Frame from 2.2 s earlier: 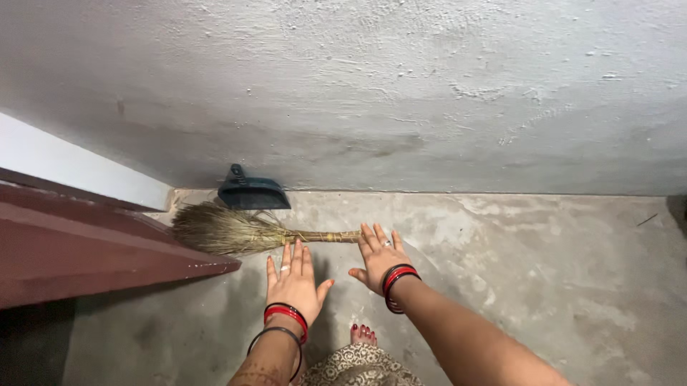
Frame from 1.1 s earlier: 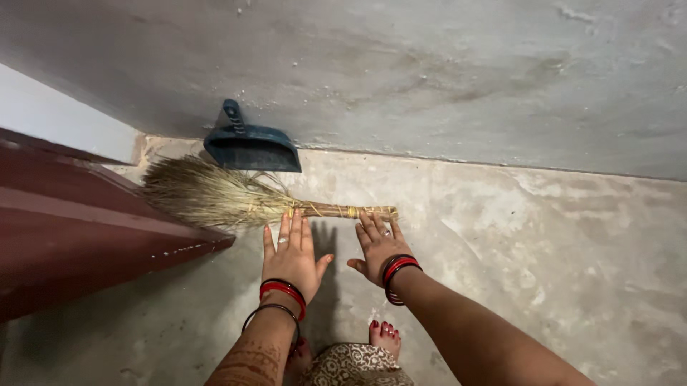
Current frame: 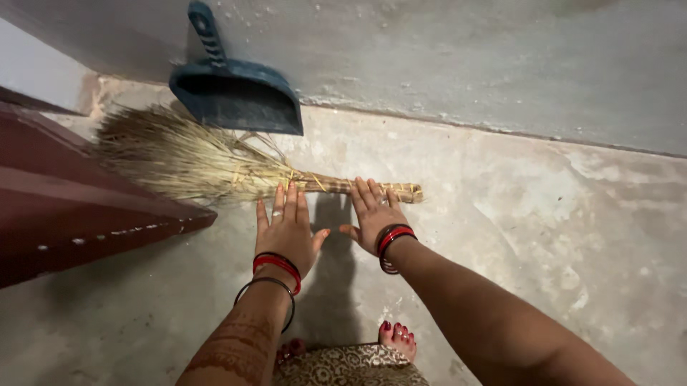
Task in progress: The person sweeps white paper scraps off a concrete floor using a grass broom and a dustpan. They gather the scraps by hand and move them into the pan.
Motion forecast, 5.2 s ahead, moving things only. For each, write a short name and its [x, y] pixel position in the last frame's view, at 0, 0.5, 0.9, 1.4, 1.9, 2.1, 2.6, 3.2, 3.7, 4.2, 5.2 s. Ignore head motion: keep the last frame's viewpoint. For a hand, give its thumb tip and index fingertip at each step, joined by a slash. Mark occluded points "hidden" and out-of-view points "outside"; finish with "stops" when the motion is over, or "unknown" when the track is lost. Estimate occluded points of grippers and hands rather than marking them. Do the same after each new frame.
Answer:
grass broom with yellow ties: [266, 176] [266, 176] [266, 176] [266, 176] [266, 176] [264, 177] [264, 179] [266, 180] [267, 178] [270, 178] [281, 176]
left hand: [325, 232]/[299, 192] [317, 226]/[292, 190] [312, 221]/[289, 189] [310, 212]/[287, 180] [308, 213]/[285, 182] [305, 212]/[281, 180] [305, 213]/[280, 181] [304, 213]/[279, 183] [304, 210]/[279, 179] [309, 213]/[283, 181] [314, 214]/[287, 177]
right hand: [341, 229]/[354, 187] [331, 218]/[343, 179] [326, 213]/[333, 173] [320, 209]/[323, 168] [326, 200]/[324, 167] [332, 188]/[321, 165] [335, 188]/[322, 168] [339, 188]/[327, 171] [341, 186]/[328, 169] [343, 184]/[331, 168] [353, 189]/[336, 167]

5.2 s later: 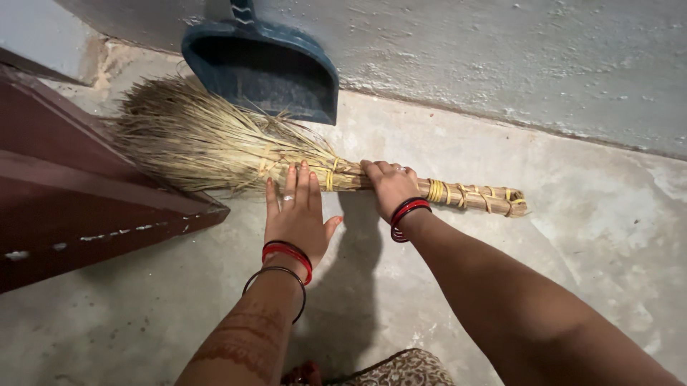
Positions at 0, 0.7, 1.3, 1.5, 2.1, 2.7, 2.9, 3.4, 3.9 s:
grass broom with yellow ties: [308, 170] [315, 172] [325, 174] [331, 174] [366, 181] [403, 161] [387, 133] [453, 116] [553, 105]
left hand: [339, 217]/[310, 172] [342, 219]/[312, 175] [349, 224]/[317, 175] [352, 226]/[318, 175] [373, 242]/[336, 182] [395, 233]/[351, 172] [387, 204]/[333, 146] [442, 198]/[387, 126] [521, 200]/[460, 109]
right hand: [382, 190]/[365, 164] [388, 189]/[370, 164] [399, 193]/[384, 165] [405, 194]/[388, 166] [442, 204]/[426, 172] [476, 182]/[457, 150] [460, 149]/[439, 118] [518, 147]/[497, 105] [602, 150]/[572, 109]

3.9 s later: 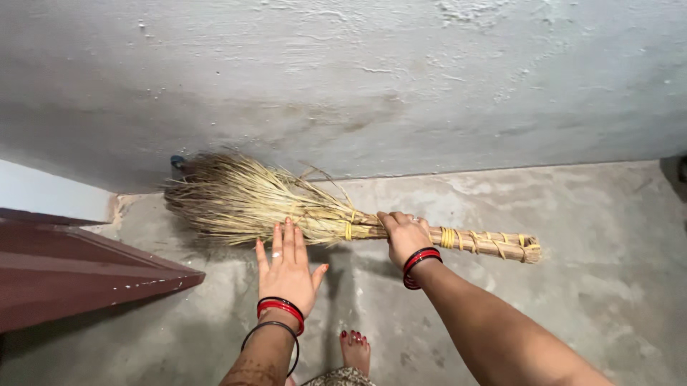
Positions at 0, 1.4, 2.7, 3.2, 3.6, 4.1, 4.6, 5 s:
grass broom with yellow ties: [336, 223] [397, 235] [438, 259] [441, 264] [453, 278] [477, 303] [527, 339] [544, 349]
left hand: [325, 265]/[295, 226] [385, 272]/[362, 221] [416, 295]/[398, 235] [422, 297]/[406, 237] [424, 307]/[412, 247] [449, 328]/[442, 268] [518, 369]/[507, 307] [545, 382]/[537, 322]
right hand: [396, 237]/[381, 215] [455, 266]/[443, 237] [502, 302]/[486, 268] [501, 308]/[489, 279] [508, 330]/[498, 297] [524, 363]/[519, 333] outside/[569, 371] outside/[582, 382]

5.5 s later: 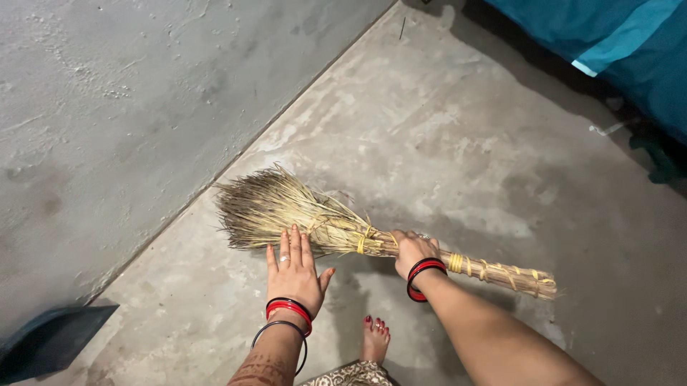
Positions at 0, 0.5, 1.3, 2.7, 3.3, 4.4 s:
grass broom with yellow ties: [355, 237] [379, 230] [405, 234] [489, 213] [491, 220] [511, 216]
left hand: [332, 269]/[301, 232] [367, 254]/[336, 218] [388, 250]/[366, 211] [504, 231]/[478, 195] [507, 237]/[479, 202] [525, 237]/[497, 204]
right hand: [403, 255]/[394, 233] [425, 249]/[415, 227] [447, 262]/[444, 238] [531, 240]/[528, 217] [531, 245]/[528, 222] [551, 241]/[547, 218]

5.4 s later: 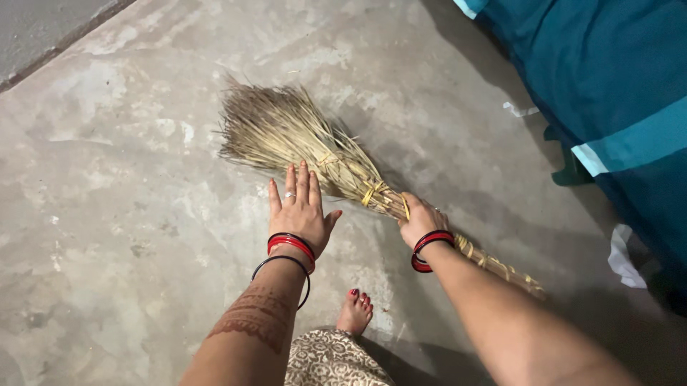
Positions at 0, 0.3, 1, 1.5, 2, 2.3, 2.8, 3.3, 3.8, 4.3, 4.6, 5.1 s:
grass broom with yellow ties: [363, 188] [366, 197] [392, 224] [408, 236] [476, 231] [489, 231] [469, 203] [451, 180] [455, 182] [452, 181] [455, 181] [483, 174]
left hand: [339, 211]/[310, 169] [337, 219]/[308, 178] [343, 262]/[311, 209] [359, 284]/[326, 236] [467, 285]/[431, 245] [484, 285]/[453, 247] [432, 247]/[415, 218] [411, 228]/[399, 204] [412, 227]/[399, 203] [409, 227]/[396, 203] [411, 223]/[398, 199] [410, 217]/[398, 193]
right hand: [401, 221]/[405, 193] [404, 232]/[410, 204] [430, 270]/[441, 237] [445, 278]/[454, 246] [520, 268]/[523, 235] [525, 265]/[529, 237] [492, 239]/[501, 216] [464, 213]/[472, 195] [463, 213]/[472, 197] [459, 213]/[469, 197] [459, 212]/[469, 196] [479, 205]/[495, 190]

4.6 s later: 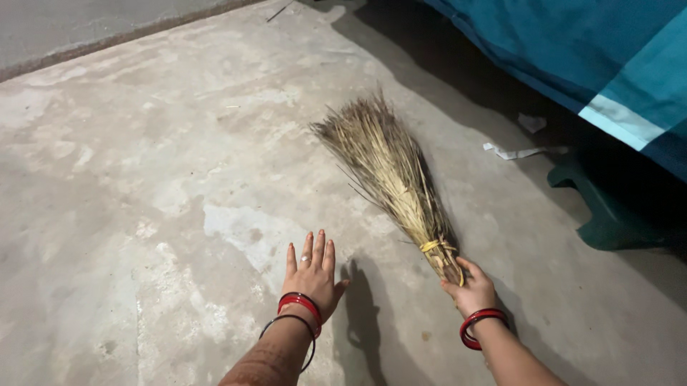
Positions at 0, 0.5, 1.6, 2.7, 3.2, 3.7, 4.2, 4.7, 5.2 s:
grass broom with yellow ties: [429, 235] [472, 229] [423, 237] [403, 228] [459, 216] [390, 214] [358, 218] [423, 175] [385, 173]
left hand: [347, 281]/[328, 239] [350, 275]/[332, 235] [327, 281]/[305, 242] [324, 273]/[294, 231] [294, 256]/[297, 231] [329, 243]/[298, 211] [327, 245]/[297, 215] [352, 240]/[324, 207] [344, 230]/[315, 199]
right hand: [440, 282]/[455, 260] [474, 278]/[496, 255] [422, 287]/[445, 246] [410, 277]/[425, 232] [449, 258]/[475, 228] [395, 261]/[410, 221] [369, 264]/[379, 223] [421, 216]/[440, 182] [384, 212]/[398, 184]

